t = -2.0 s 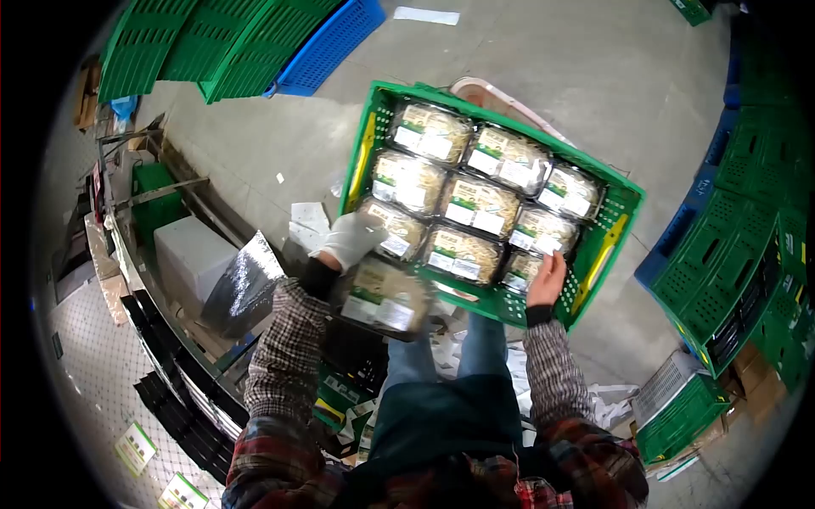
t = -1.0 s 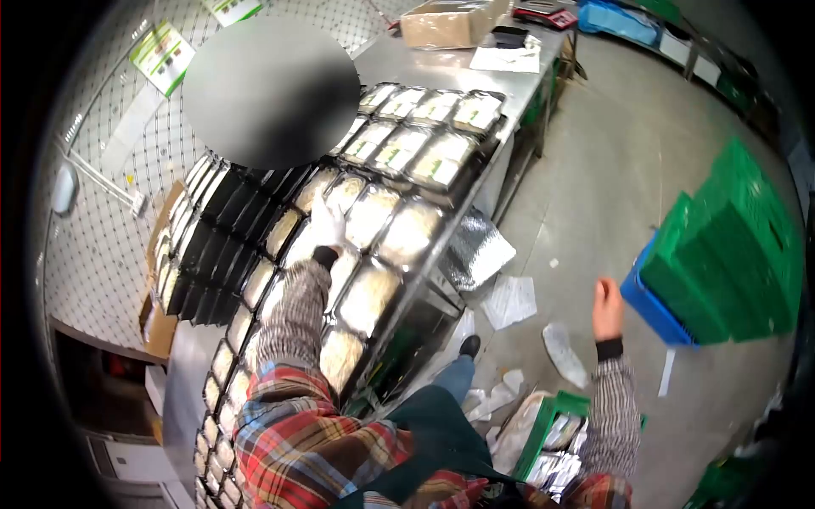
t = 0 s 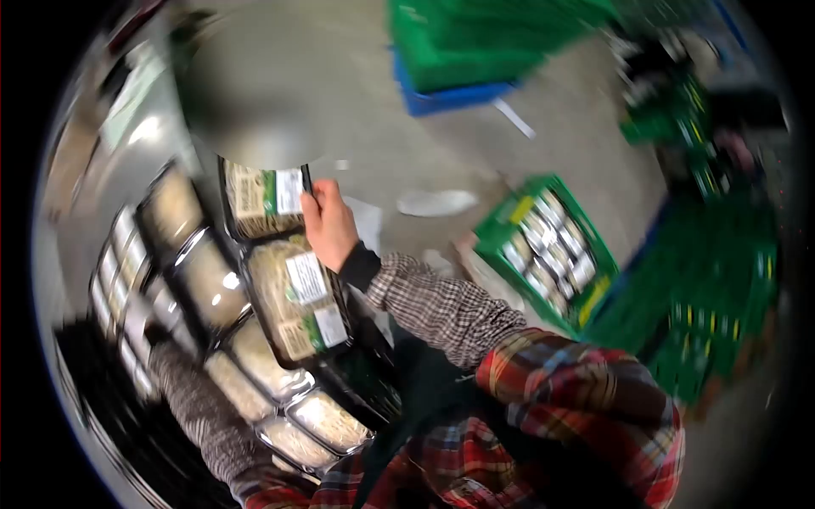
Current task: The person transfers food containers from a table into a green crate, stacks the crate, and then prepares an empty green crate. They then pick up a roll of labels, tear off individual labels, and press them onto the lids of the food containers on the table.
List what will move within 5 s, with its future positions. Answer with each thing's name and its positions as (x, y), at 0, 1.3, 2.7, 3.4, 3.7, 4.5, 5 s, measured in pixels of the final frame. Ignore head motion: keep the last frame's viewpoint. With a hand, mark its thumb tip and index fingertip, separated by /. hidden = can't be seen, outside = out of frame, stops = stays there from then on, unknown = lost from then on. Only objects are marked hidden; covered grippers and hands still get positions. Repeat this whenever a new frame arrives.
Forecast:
labeled black tray of bean sprouts: (265, 197) (577, 340) (589, 290) (582, 245) (595, 263) stops
labeled black tray of bean sprouts: (295, 303) (593, 268) (593, 268) (593, 268) hidden hidden hidden
labeled black tray of bean sprouts: (172, 318) (577, 231) (589, 227) (564, 219) (584, 231) (575, 286) hidden
left hand: (130, 291)/(133, 303) (585, 223)/(578, 218) (605, 255)/(609, 249) (556, 205)/(560, 196) (581, 245)/(583, 244) (568, 316)/(568, 304) (157, 408)/(172, 426)
right hand: (309, 199)/(320, 190) (592, 324)/(585, 331) (605, 303)/(600, 303) (599, 250)/(600, 246) (600, 281)/(600, 273) (583, 279)/(583, 272) (279, 199)/(273, 185)

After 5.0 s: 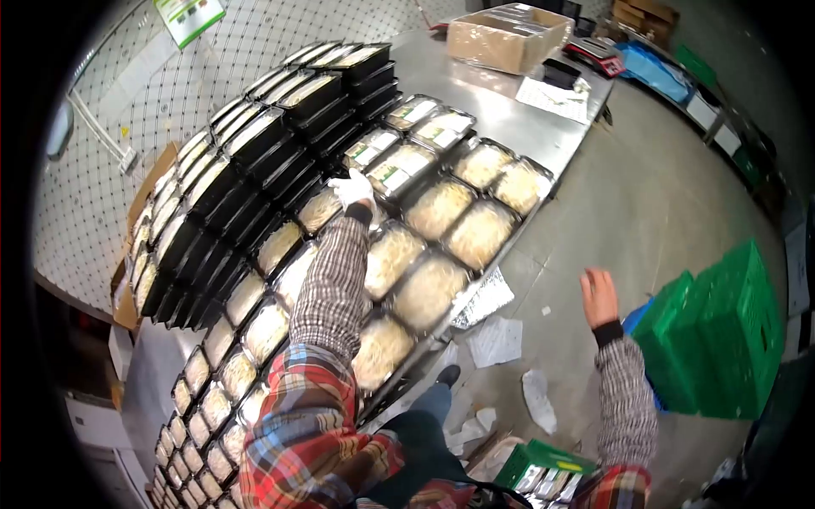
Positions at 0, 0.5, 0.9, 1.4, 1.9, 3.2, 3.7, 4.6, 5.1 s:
labeled black tray of bean sprouts: (402, 169) (396, 199) (373, 193) (505, 362) (566, 496) hidden hidden hidden hidden
labeled black tray of bean sprouts: (371, 149) (375, 159) (369, 157) (560, 317) (603, 503) hidden hidden hidden hidden
labeled black tray of bean sprouts: (413, 112) (410, 110) (527, 113) outside outside outside outside hidden hidden
labeled black tray of bean sprouts: (444, 129) (434, 139) (509, 161) (568, 437) outside outside hidden hidden hidden
left hand: (354, 170)/(331, 183) (349, 178)/(344, 184) (341, 171)/(342, 177) (547, 314)/(551, 296) outside/(599, 507) outside (487, 479)/(495, 466) (466, 419)/(464, 417) (327, 483)/(323, 493)
right hand: (583, 281)/(588, 273) (434, 100)/(443, 102) (528, 127)/(535, 126) outside outside outside outside unknown

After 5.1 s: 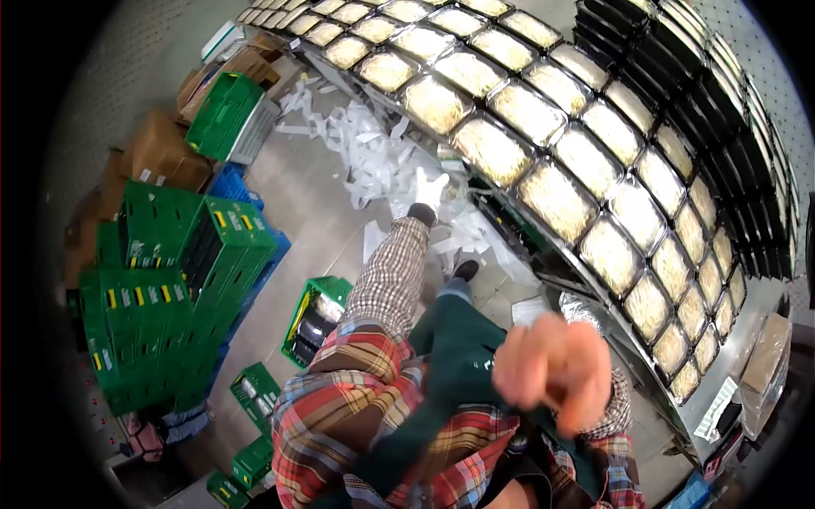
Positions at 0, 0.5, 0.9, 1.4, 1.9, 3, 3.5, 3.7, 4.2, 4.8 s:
long white strip of labels: hidden (435, 171) (390, 353) (417, 473) (572, 462) (690, 435) (697, 421) (704, 420) (682, 433) (699, 401)
green and white label: hidden hidden hidden hidden hidden hidden (690, 415) (696, 405) (719, 421) (709, 399)
left hand: (449, 179)/(423, 168) (436, 165)/(442, 166) (331, 410)/(331, 422) outside (606, 451)/(598, 445) (705, 434)/(735, 394) (701, 417)/(707, 420) (709, 417)/(725, 391) (680, 436)/(678, 428) (696, 400)/(697, 392)
right hand: (586, 407)/(538, 360) (536, 269)/(535, 260) (486, 258)/(477, 228) (475, 388)/(469, 386) (617, 438)/(636, 418) (693, 423)/(700, 413) (699, 421)/(704, 402) (700, 418)/(706, 403) (729, 424)/(729, 420) (706, 405)/(714, 395)

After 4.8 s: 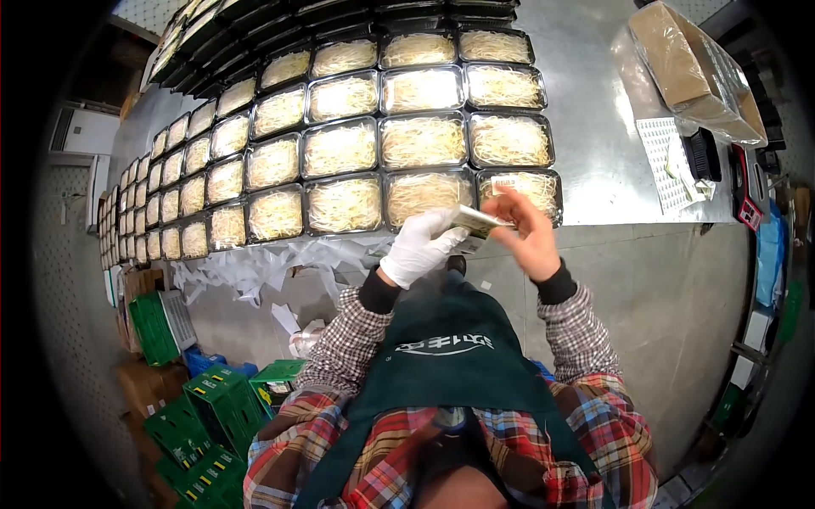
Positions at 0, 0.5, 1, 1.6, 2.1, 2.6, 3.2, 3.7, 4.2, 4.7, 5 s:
long white strip of labels: (474, 227) (468, 222) (498, 216) (440, 190) (436, 152) (455, 118) (394, 154) (396, 122) (269, 232) (250, 212) (190, 285)
green and white label: (524, 205) (507, 200) stops
green and white label: hidden hidden (535, 160) (499, 142) stops
green and white label: hidden hidden hidden (462, 167) (517, 63) (491, 88) stops
green and white label: hidden hidden hidden hidden hidden (469, 110) (483, 46) stops
green and white label: hidden hidden hidden hidden hidden hidden hidden (403, 103) (399, 46) (399, 54) (399, 54)
left hand: (462, 233)/(464, 218) (459, 227)/(468, 218) (484, 230)/(483, 219) (439, 199)/(438, 185) (440, 170)/(435, 163) (451, 128)/(442, 120) (398, 177)/(393, 168) (391, 112)/(389, 108) (267, 226)/(268, 228) (265, 260)/(279, 243) (209, 319)/(234, 287)
right hand: (497, 219)/(498, 194) (485, 214)/(478, 194) (550, 131)/(550, 126) (474, 157)/(475, 141) (518, 50)/(518, 48) (472, 99)/(464, 83) (481, 36)/(488, 22) (403, 94)/(396, 81) (394, 36)/(403, 26) (246, 202)/(212, 168) (183, 330)/(142, 269)

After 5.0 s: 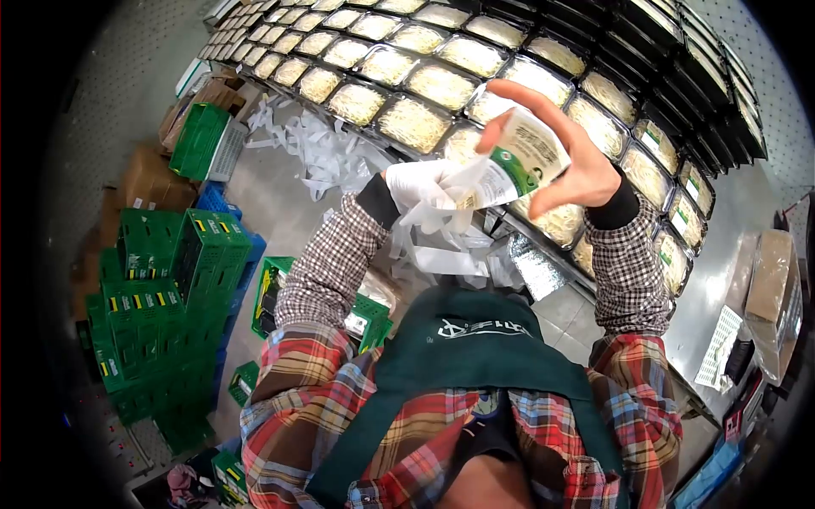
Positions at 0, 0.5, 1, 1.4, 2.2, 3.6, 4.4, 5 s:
long white strip of labels: (503, 172) (383, 164) (338, 206) (271, 240) (254, 199) (242, 310) (234, 375) (211, 365)
left hand: (450, 213)/(481, 203) (383, 171)/(375, 131) (311, 215)/(314, 206) (252, 271)/(252, 270) (249, 212)/(255, 187) (168, 417)/(167, 409) (169, 471)/(171, 470) (140, 451)/(142, 451)
right hand: (542, 232)/(486, 93) (353, 161)/(388, 95) (390, 173)/(391, 180) (388, 104)/(387, 115) (321, 243)/(320, 203) (379, 242)/(403, 239) (360, 219)/(368, 221) (423, 212)/(451, 208)

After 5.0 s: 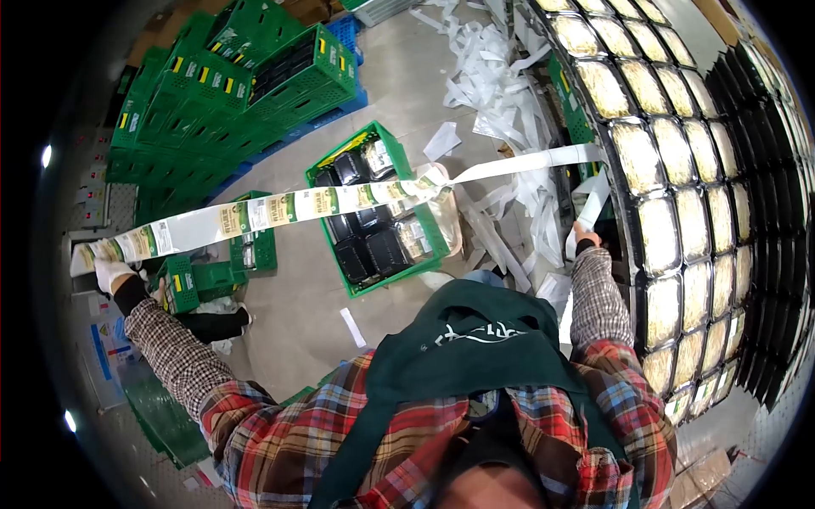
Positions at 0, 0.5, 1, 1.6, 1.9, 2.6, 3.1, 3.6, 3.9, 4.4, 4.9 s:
long white strip of labels: (274, 211) (266, 234) (269, 234) (203, 273) (198, 266) (362, 195) (439, 143) (447, 156) (453, 166) (443, 188) (446, 180)
left hand: (101, 251)/(104, 248) (73, 306)/(73, 299) (67, 241)/(69, 231) unknown
right hand: (570, 218)/(588, 233) (476, 184)/(475, 190) (549, 204)/(554, 219) (409, 256)/(385, 238) (395, 248)/(392, 250) (485, 158)/(490, 152) (486, 189)/(500, 163) (484, 176)/(490, 154) (487, 168)/(488, 157) (489, 233)/(486, 228) (529, 264)/(532, 265)

